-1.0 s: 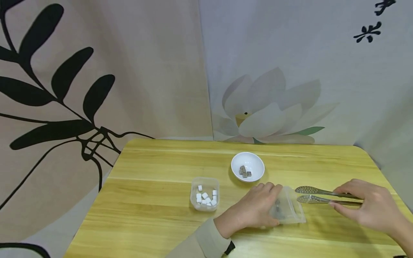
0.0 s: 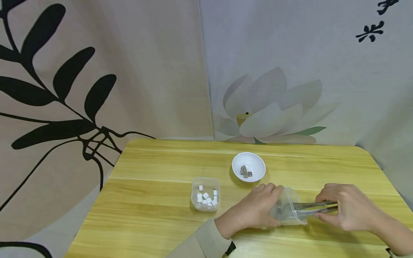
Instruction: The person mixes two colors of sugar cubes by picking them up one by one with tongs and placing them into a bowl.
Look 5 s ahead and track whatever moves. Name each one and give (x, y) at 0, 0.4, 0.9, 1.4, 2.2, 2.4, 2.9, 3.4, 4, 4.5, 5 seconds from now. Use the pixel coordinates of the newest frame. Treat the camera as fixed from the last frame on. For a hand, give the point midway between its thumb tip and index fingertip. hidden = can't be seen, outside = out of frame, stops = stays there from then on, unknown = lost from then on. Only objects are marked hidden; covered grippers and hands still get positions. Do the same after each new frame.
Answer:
metal tongs: (313, 208) (310, 210) (311, 210) (310, 210) (325, 204) (330, 198) (310, 164) (281, 158) (317, 171) (333, 191) (324, 202)
brown sugar cube: hidden hidden hidden hidden (296, 206) (299, 200) (281, 165) (248, 163) (248, 169) stops
right hand: (311, 212) (310, 214) (311, 215) (310, 214) (325, 208) (330, 203) (310, 169) (282, 162) (316, 175) (331, 196) (325, 205)

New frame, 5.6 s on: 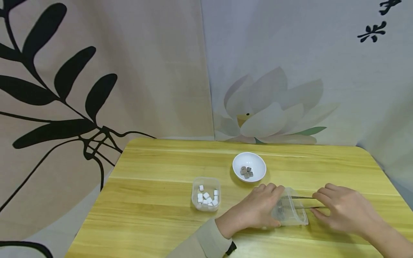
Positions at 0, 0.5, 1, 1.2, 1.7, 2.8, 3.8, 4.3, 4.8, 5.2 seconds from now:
metal tongs: (309, 203) (306, 204) (315, 203) (321, 203) (324, 188) (300, 170) (328, 201) (320, 205) (310, 206) (308, 205)
brown sugar cube: hidden hidden hidden hidden (292, 183) (255, 173) stops
right hand: (309, 203) (305, 207) (315, 205) (322, 206) (324, 193) (297, 173) (327, 205) (314, 206) (308, 207) (306, 207)

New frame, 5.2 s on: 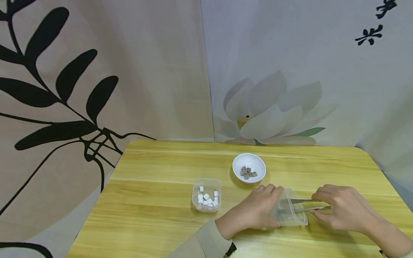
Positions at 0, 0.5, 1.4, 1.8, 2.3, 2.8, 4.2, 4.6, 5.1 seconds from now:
metal tongs: (308, 205) (307, 206) (316, 203) (323, 198) (317, 186) (291, 167) (327, 196) (323, 203) (313, 208)
brown sugar cube: hidden hidden hidden (293, 195) (287, 182) (265, 166) hidden hidden hidden
right hand: (306, 206) (306, 207) (316, 206) (324, 203) (315, 189) (291, 172) (325, 201) (320, 206) (312, 211)

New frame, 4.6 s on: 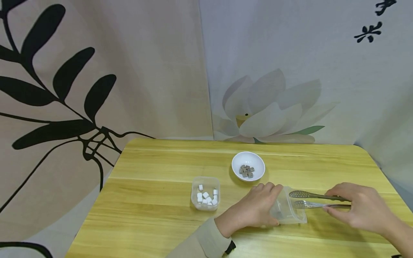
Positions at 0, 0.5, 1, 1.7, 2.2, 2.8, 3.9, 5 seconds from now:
metal tongs: (321, 201) (312, 205) (310, 203) (308, 205) (318, 199) (319, 181) (304, 169) (323, 199)
brown sugar cube: hidden hidden hidden hidden (289, 197) (286, 176) hidden hidden
right hand: (319, 204) (311, 209) (307, 206) (304, 209) (318, 203) (317, 186) (302, 173) (322, 203)

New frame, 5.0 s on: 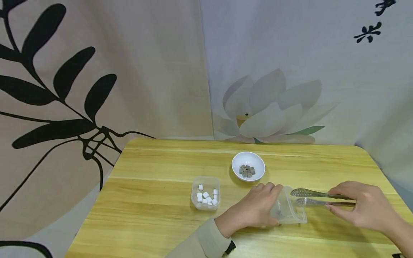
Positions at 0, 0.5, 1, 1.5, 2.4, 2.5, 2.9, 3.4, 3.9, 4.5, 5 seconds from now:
metal tongs: (323, 199) (313, 205) (308, 205) (306, 207) (321, 199) (323, 199) (326, 193) (302, 170) (280, 162) (307, 173) (322, 190)
brown sugar cube: hidden hidden hidden hidden (290, 197) (292, 196) (293, 189) (272, 166) hidden hidden hidden
right hand: (322, 203) (311, 208) (307, 207) (306, 208) (318, 204) (322, 204) (324, 198) (301, 174) (280, 165) (305, 176) (321, 193)

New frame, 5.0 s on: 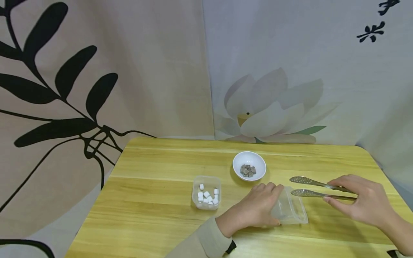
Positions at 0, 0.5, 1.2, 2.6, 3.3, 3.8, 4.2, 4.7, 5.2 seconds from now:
metal tongs: (323, 190) (328, 194) (315, 204) (307, 206) (321, 200) (330, 188) (310, 174) (285, 165) (304, 171)
brown sugar cube: hidden hidden hidden hidden (291, 197) (295, 183) (280, 169) (259, 163) hidden
right hand: (323, 193) (326, 198) (312, 206) (306, 208) (322, 204) (330, 194) (311, 179) (288, 169) (303, 173)

